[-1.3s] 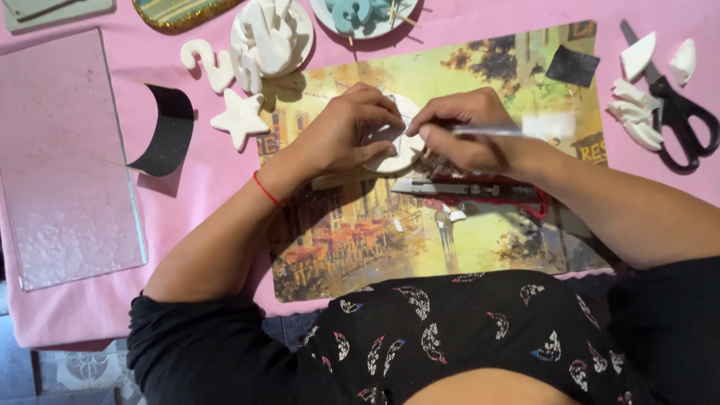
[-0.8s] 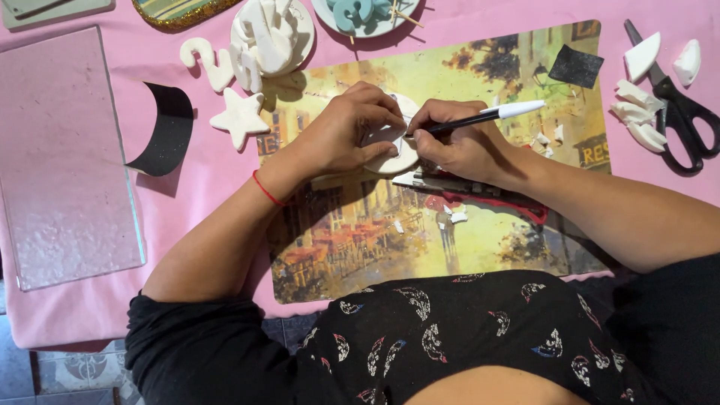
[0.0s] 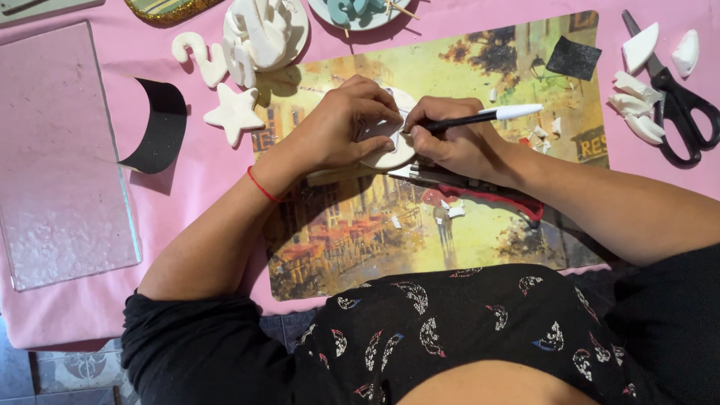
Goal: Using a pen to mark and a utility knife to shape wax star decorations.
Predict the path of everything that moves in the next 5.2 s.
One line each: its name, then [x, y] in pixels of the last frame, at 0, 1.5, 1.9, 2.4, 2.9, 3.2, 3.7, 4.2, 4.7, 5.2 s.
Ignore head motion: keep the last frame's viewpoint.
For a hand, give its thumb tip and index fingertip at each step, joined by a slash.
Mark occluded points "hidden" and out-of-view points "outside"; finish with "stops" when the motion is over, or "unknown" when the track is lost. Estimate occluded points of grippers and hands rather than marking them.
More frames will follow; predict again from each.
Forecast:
black pen with white cap: [472, 119] [466, 117] [463, 108] [458, 112] [445, 122] [455, 112] [441, 95] [441, 144] [448, 126] [439, 151]
round white wax disc: [387, 133] [387, 133] [387, 133] [387, 133] [392, 133] [389, 131] [380, 117] stops
paper star template: [382, 130] [383, 130] [382, 131] [381, 132] [383, 131] [380, 124] [373, 111] [373, 115] stops
left hand: [392, 146]/[393, 124] [393, 146]/[394, 125] [391, 145]/[394, 125] [392, 146]/[393, 126] [383, 146]/[395, 126] [386, 148]/[388, 129] [390, 125]/[373, 104] [384, 126]/[371, 111] [382, 124]/[373, 113] [377, 130]/[373, 115]
right hand: [408, 132]/[407, 135] [406, 147]/[409, 151] [407, 147]/[408, 150] [403, 149]/[404, 152] [406, 112]/[416, 96] [417, 120]/[415, 103] [414, 112]/[417, 68] [414, 133]/[427, 130] [430, 121]/[439, 116] [421, 135]/[399, 129]

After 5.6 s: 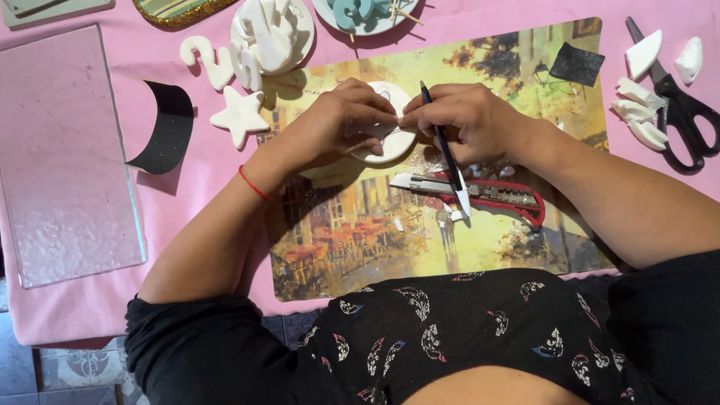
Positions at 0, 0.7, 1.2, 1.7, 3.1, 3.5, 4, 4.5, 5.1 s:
black pen with white cap: [446, 150] [442, 153] [440, 152] [441, 154] [445, 133] [440, 147] [456, 128] [459, 118] [518, 111]
round white wax disc: [384, 124] [384, 124] [384, 124] [384, 124] [384, 124] [383, 143] [398, 141] [409, 125] [409, 137]
paper star template: [378, 123] [378, 126] [377, 125] [376, 126] [350, 93] [377, 102] [394, 73] stops
left hand: [385, 149]/[392, 123] [375, 156]/[392, 126] [372, 136]/[389, 122] [362, 142]/[390, 122] [339, 83]/[340, 78] [394, 163]/[367, 93] [394, 156]/[383, 82] [414, 153]/[398, 101] [455, 229]/[421, 158]
right hand: [417, 133]/[431, 138] [422, 145]/[434, 140] [426, 141]/[432, 140] [425, 140]/[431, 140] [438, 117]/[436, 125] [430, 129]/[427, 122] [421, 130]/[414, 94] [428, 114]/[444, 101] [456, 110]/[437, 99]

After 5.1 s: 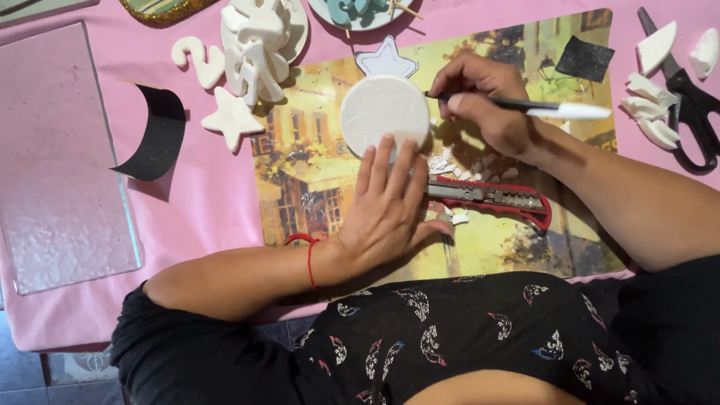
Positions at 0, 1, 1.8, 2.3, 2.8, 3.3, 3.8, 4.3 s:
black pen with white cap: [519, 105] [503, 100] [500, 122] [504, 127] [505, 131] [546, 96] [509, 117] [483, 123]
round white wax disc: [385, 117] [385, 117] [385, 117] [385, 117] [385, 117] [402, 137] [397, 130] [393, 130]
left hand: [453, 227]/[419, 154] [418, 168]/[400, 98] [418, 168]/[400, 99] [419, 166]/[401, 97] [419, 167]/[400, 98] [417, 194]/[385, 87] [392, 176]/[388, 88] [389, 176]/[388, 91]
right hand: [455, 103]/[435, 93] [438, 123]/[433, 124] [434, 136]/[432, 138] [437, 145]/[434, 148] [443, 149]/[439, 153] [467, 97]/[460, 98] [447, 136]/[432, 127] [426, 145]/[416, 141]

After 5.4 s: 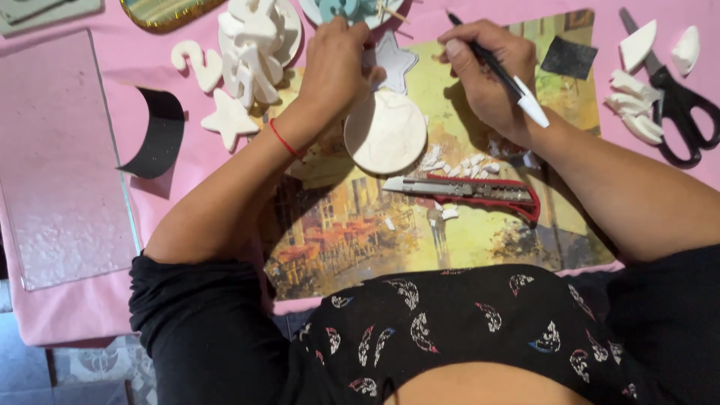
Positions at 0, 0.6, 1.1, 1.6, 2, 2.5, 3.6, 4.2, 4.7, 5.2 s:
black pen with white cap: [498, 70] [461, 90] [451, 109] [449, 111] [452, 109] [455, 105] [459, 98] [492, 141] [460, 126] [466, 131]
paper star template: [390, 62] [381, 128] [379, 128] [380, 131] stops
left hand: [376, 68]/[367, 46] [360, 135]/[359, 126] [393, 191]/[397, 149] [386, 175]/[387, 139] [383, 176]/[386, 141] [383, 177]/[388, 140] [369, 163]/[396, 140] [369, 162]/[398, 142] [376, 155]/[392, 141] [375, 156]/[398, 141]
right hand: [447, 46]/[443, 39] [403, 103]/[402, 84] [408, 113]/[404, 94] [408, 116]/[404, 99] [406, 118]/[403, 98] [407, 118]/[405, 97] [408, 116]/[407, 96] [421, 156]/[410, 157] [412, 149]/[404, 148] [424, 156]/[416, 153]

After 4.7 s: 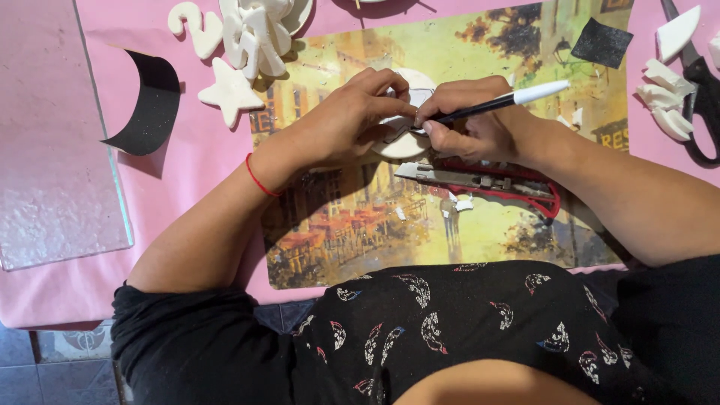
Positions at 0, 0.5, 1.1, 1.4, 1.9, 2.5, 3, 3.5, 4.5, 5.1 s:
black pen with white cap: [491, 106] [495, 112] [480, 113] [475, 104] [474, 99] [472, 95] [486, 95] [506, 87] [520, 74] [505, 127]
left hand: [393, 133]/[412, 118] [391, 134]/[418, 119] [392, 134]/[408, 121] [389, 136]/[409, 122] [383, 137]/[405, 122] [390, 135]/[410, 121] [392, 135]/[417, 119] [386, 134]/[421, 119] [369, 139]/[423, 130] [364, 141]/[422, 128]
right hand: [435, 128]/[425, 127] [446, 137]/[437, 133] [421, 138]/[412, 134] [423, 127]/[417, 124] [419, 125]/[412, 125] [416, 122]/[414, 126] [428, 121]/[422, 122] [447, 129]/[437, 135] [446, 101]/[443, 106] [448, 131]/[444, 129]

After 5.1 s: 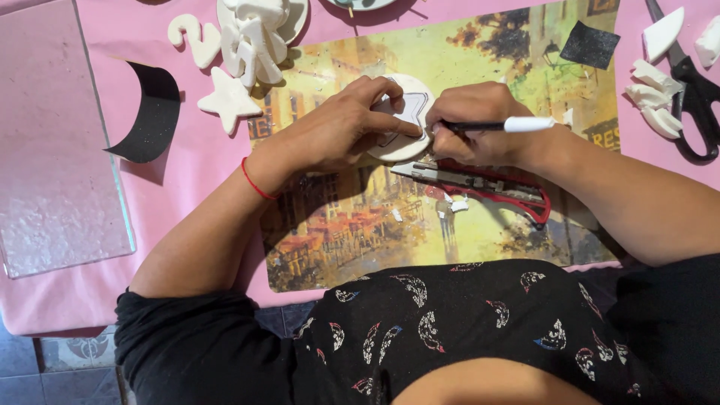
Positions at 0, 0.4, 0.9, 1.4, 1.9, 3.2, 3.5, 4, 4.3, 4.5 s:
black pen with white cap: [491, 126] [601, 65] [517, 80] [532, 90] [515, 71] [519, 62] [531, 64] stops
round white wax disc: [398, 118] [398, 118] [398, 118] [398, 118] [399, 120] [375, 90] [366, 95] [364, 104] [379, 115] [376, 107]
paper star template: [399, 115] [398, 114] [357, 89] [311, 75] stops
red utility knife: [472, 182] [472, 182] [472, 182] [472, 182] [472, 182] [472, 182] [455, 193] [495, 156] [503, 119] [488, 114]
left hand: [360, 145]/[415, 131] [372, 143]/[410, 127] [357, 104]/[345, 49] [381, 129]/[360, 104] [413, 159]/[385, 94] [373, 113]/[357, 75] [383, 111]/[354, 77] [370, 119]/[360, 80] [391, 129]/[378, 90] [388, 121]/[374, 87]
right hand: [440, 133]/[436, 132] [502, 57]/[489, 62] [455, 61]/[444, 50] [464, 85]/[444, 76] [438, 119]/[429, 115] [517, 81]/[558, 84] [446, 210]/[445, 172] [496, 159]/[507, 171] [475, 147]/[497, 112] [463, 131]/[472, 113]

